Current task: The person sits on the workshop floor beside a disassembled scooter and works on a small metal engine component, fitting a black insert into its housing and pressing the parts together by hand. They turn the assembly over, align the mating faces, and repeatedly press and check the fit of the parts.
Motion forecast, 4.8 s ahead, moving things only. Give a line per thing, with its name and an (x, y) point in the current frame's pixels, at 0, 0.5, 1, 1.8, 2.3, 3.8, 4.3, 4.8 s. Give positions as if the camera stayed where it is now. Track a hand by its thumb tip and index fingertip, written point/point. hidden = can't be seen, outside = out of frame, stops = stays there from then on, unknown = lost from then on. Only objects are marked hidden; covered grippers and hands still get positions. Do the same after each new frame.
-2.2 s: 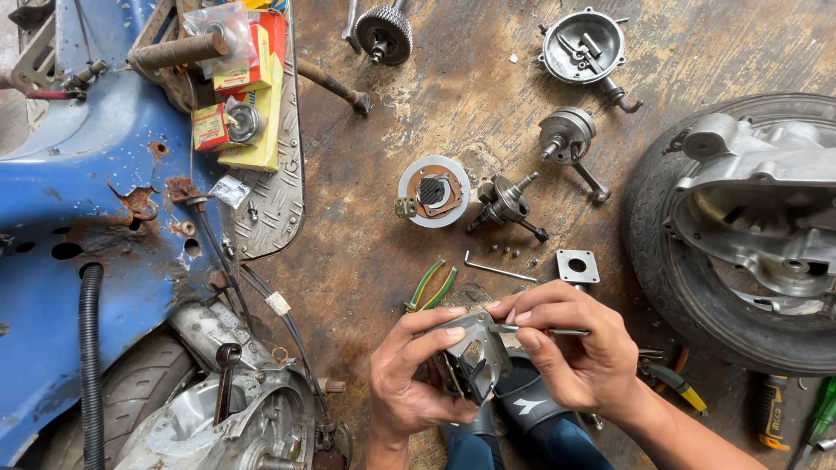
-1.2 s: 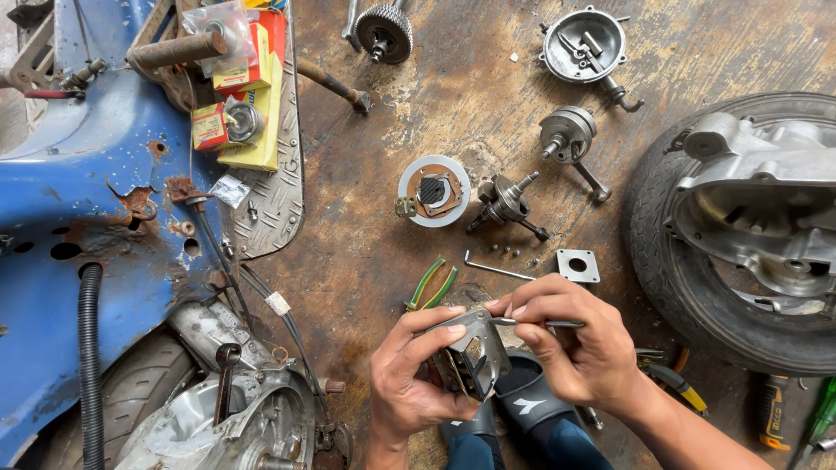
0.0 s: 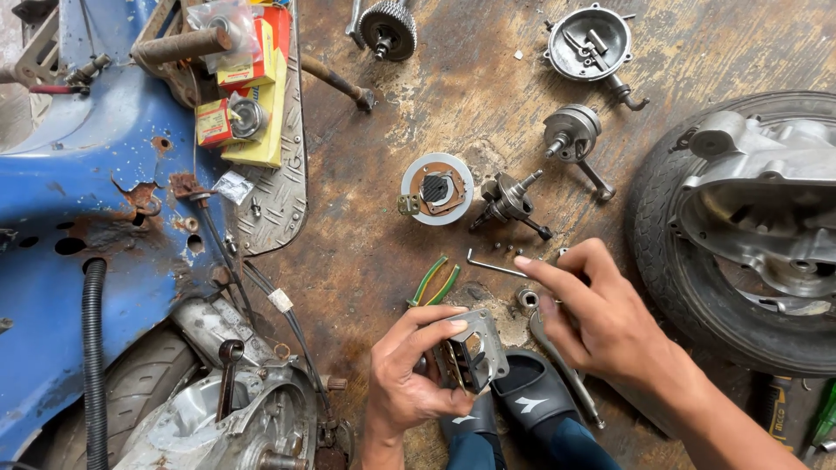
thin metal hobby knife: hidden (581, 310) (548, 331) (545, 332) (546, 332) (570, 336) (566, 334) (564, 373)
left hand: (488, 399)/(463, 323) (491, 388)/(463, 337) (495, 392)/(467, 344) (498, 405)/(472, 339) (498, 404)/(471, 338) (465, 397)/(447, 327) (468, 394)/(444, 324) (470, 386)/(443, 319)
right hand: (547, 299)/(522, 262) (572, 319)/(554, 309) (521, 345)/(524, 319) (506, 337)/(504, 317) (504, 335)/(504, 315) (545, 342)/(541, 317) (529, 328)/(514, 315) (522, 361)/(491, 304)

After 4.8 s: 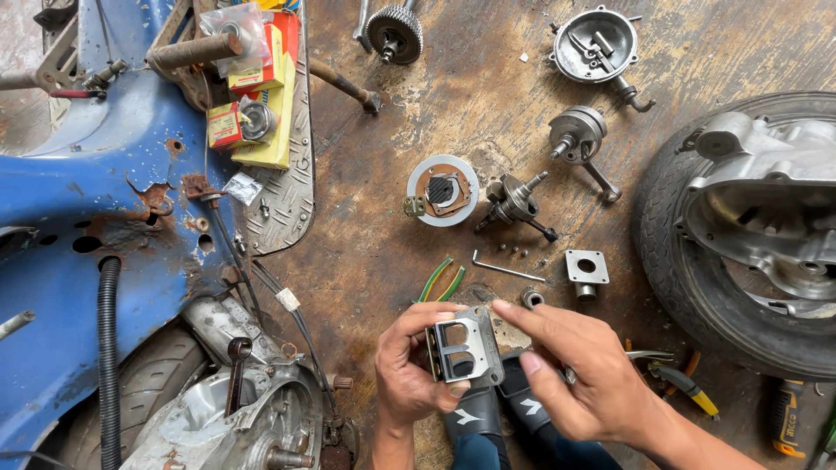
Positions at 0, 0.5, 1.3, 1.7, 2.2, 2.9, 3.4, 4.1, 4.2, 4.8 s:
metal reed valve block: (464, 350) (465, 342) (462, 325) (464, 322) (442, 304) (431, 298) (440, 304) (450, 318) (450, 321) (458, 320)
thin metal hobby knife: (568, 373) (576, 350) (585, 320) (587, 324) (574, 295) (560, 263) (536, 275) (537, 382) (530, 384) (521, 387)
left hand: (474, 386)/(448, 319) (474, 375)/(450, 313) (473, 369)/(445, 305) (477, 360)/(447, 301) (456, 332)/(427, 284) (445, 329)/(413, 281) (453, 337)/(424, 284) (471, 358)/(430, 302) (471, 362)/(432, 304) (479, 363)/(437, 304)
right hand: (526, 361)/(496, 304) (481, 381)/(473, 312) (543, 304)/(524, 299) (546, 303)/(522, 265) (563, 269)/(547, 269) (546, 282)/(534, 254) (534, 289)/(515, 280) (527, 348)/(477, 308) (523, 350)/(473, 308) (508, 352)/(466, 318)

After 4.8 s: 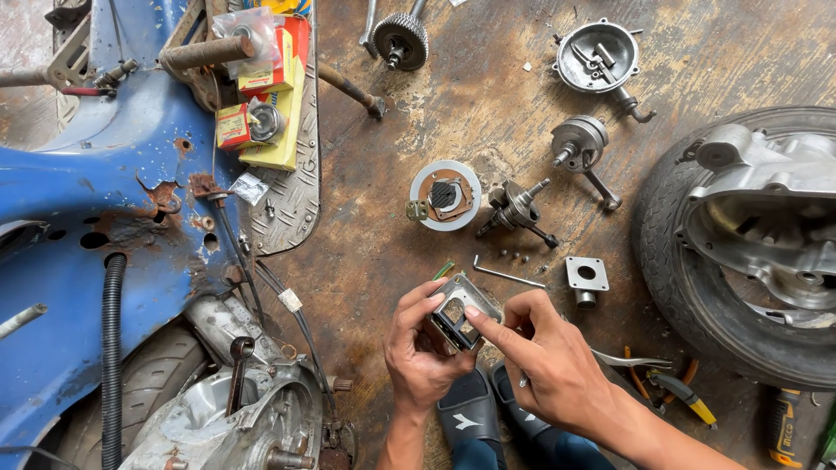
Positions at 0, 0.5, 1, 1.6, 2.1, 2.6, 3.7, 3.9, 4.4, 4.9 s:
metal reed valve block: (462, 315) (462, 316) (477, 337) (480, 341) (474, 346) (479, 350) (483, 360) (481, 357) (433, 335) (440, 339)
thin metal hobby knife: (524, 381) (593, 301) hidden hidden (603, 290) hidden hidden hidden (575, 289) (549, 317)
left hand: (483, 357)/(442, 299) (483, 356)/(442, 301) (494, 380)/(463, 314) (497, 380)/(472, 318) (485, 384)/(458, 321) (493, 385)/(468, 324) (487, 398)/(467, 331) (491, 394)/(468, 331) (407, 354)/(446, 305) (403, 342)/(449, 303)
right hand: (510, 348)/(470, 313) (554, 278)/(553, 280) (490, 347)/(509, 249) (486, 354)/(504, 253) (565, 264)/(561, 306) (485, 360)/(501, 279) (483, 325)/(481, 279) (504, 300)/(497, 274) (542, 284)/(524, 261) (528, 316)/(511, 296)

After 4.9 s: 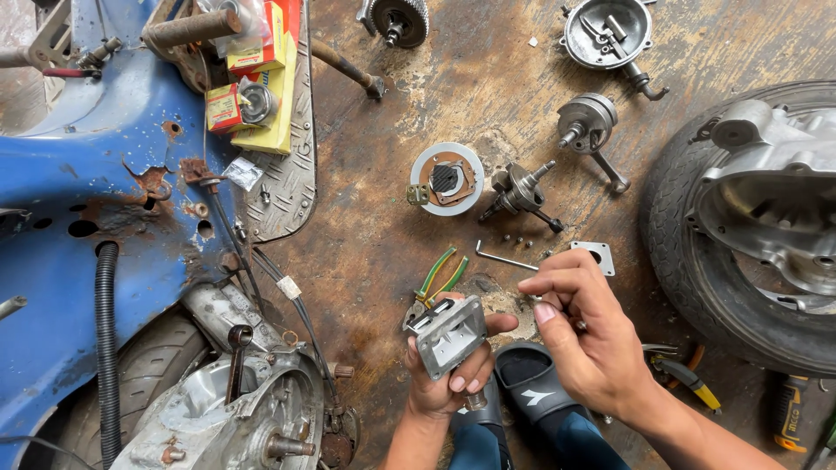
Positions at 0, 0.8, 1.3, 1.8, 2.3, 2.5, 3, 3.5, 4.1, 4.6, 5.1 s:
metal reed valve block: (448, 334) (448, 338) (447, 338) (453, 330) (449, 315) (452, 316) (451, 315) (453, 314) stops
thin metal hobby knife: (564, 315) (549, 395) (533, 398) (555, 359) (576, 321) (539, 320) (483, 319) (483, 316) (485, 319) hidden hidden
small cylindrical cap: (475, 399) hidden hidden hidden (456, 383) (459, 384) (460, 385) (459, 383) (463, 386) (461, 383) (458, 379)
left hand: (409, 337)/(457, 296) (423, 362)/(454, 302) (421, 363)/(453, 302) (425, 357)/(459, 311) (418, 327)/(446, 292) (420, 326)/(452, 295) (423, 325)/(454, 302) (424, 326)/(453, 298) (428, 329)/(457, 301) (432, 323)/(458, 301) (441, 316)/(456, 296)
right hand: (542, 313)/(523, 291) (519, 388)/(477, 381) (505, 371)/(477, 335) (504, 359)/(473, 320) (561, 333)/(524, 339) (529, 322)/(497, 307) (489, 327)/(486, 310) (499, 327)/(495, 313) (495, 332)/(493, 322) (508, 360)/(472, 312) (503, 364)/(484, 326)

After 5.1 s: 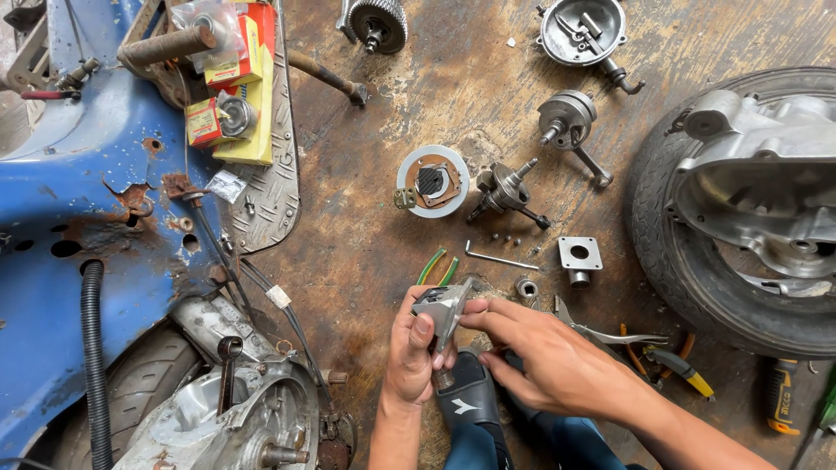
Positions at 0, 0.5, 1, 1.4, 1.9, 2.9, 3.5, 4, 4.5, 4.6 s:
metal reed valve block: (441, 312) (434, 293) (458, 291) (471, 292) (486, 297) (494, 301) (463, 310) stops
thin metal hobby knife: hidden hidden hidden hidden hidden hidden (589, 342) (593, 331) (597, 320) (598, 321)
intake pipe with square flange: (579, 257) (579, 257) (579, 257) (579, 257) (579, 257) (576, 269) (574, 264) (551, 282) (531, 300) (533, 299)
small cylindrical cap: (444, 379) (444, 367) (461, 363) (471, 366) (481, 368) (483, 370) (466, 375) stops
left hand: (422, 317)/(440, 296) (399, 299)/(443, 273) (431, 300)/(474, 286) (450, 306)/(487, 290) (474, 311)/(494, 293) (476, 316)/(495, 284) (434, 325)/(474, 288) (429, 323)/(473, 292) (430, 324)/(478, 294) (434, 328)/(477, 292)
right hand: (485, 361)/(465, 325) (507, 349)/(496, 318) (546, 312)/(528, 298) (601, 295)/(594, 292) (591, 300)/(580, 293) (575, 289)/(593, 295) (587, 295)/(583, 264) (577, 308)/(555, 275) (559, 326)/(552, 271) (557, 323)/(541, 278)

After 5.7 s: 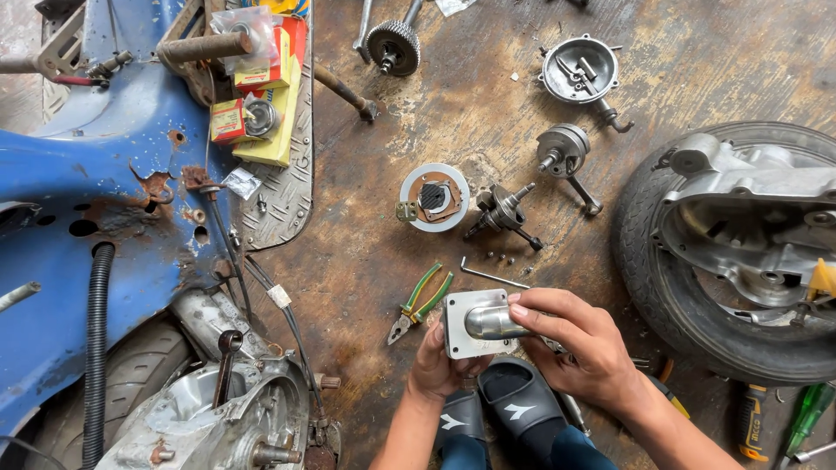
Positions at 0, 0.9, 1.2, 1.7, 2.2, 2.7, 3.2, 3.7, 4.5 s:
metal reed valve block: (455, 329) (458, 343) (455, 344) (454, 344) (469, 333) (522, 319) (527, 309) (525, 312) (508, 307)
thin metal hobby knife: (562, 352) (539, 366) (536, 373) (536, 373) hidden hidden hidden hidden hidden
intake pipe with square flange: (483, 322) (484, 337) (480, 340) (479, 340) (499, 330) (535, 292) (548, 278) (549, 281) (524, 344)
left hand: (442, 328)/(484, 314) (452, 338)/(487, 310) (453, 337)/(489, 310) (456, 336)/(492, 312) (460, 334)/(501, 321) (512, 353)/(473, 271) (521, 337)/(496, 267) (527, 343)/(493, 278) (508, 335)/(478, 275)
right hand: (521, 340)/(513, 313) (488, 371)/(484, 324) (486, 374)/(483, 326) (487, 377)/(485, 327) (498, 368)/(502, 314) (555, 310)/(508, 296) (571, 294)/(513, 287) (569, 292)/(511, 295) (555, 276)/(508, 283)

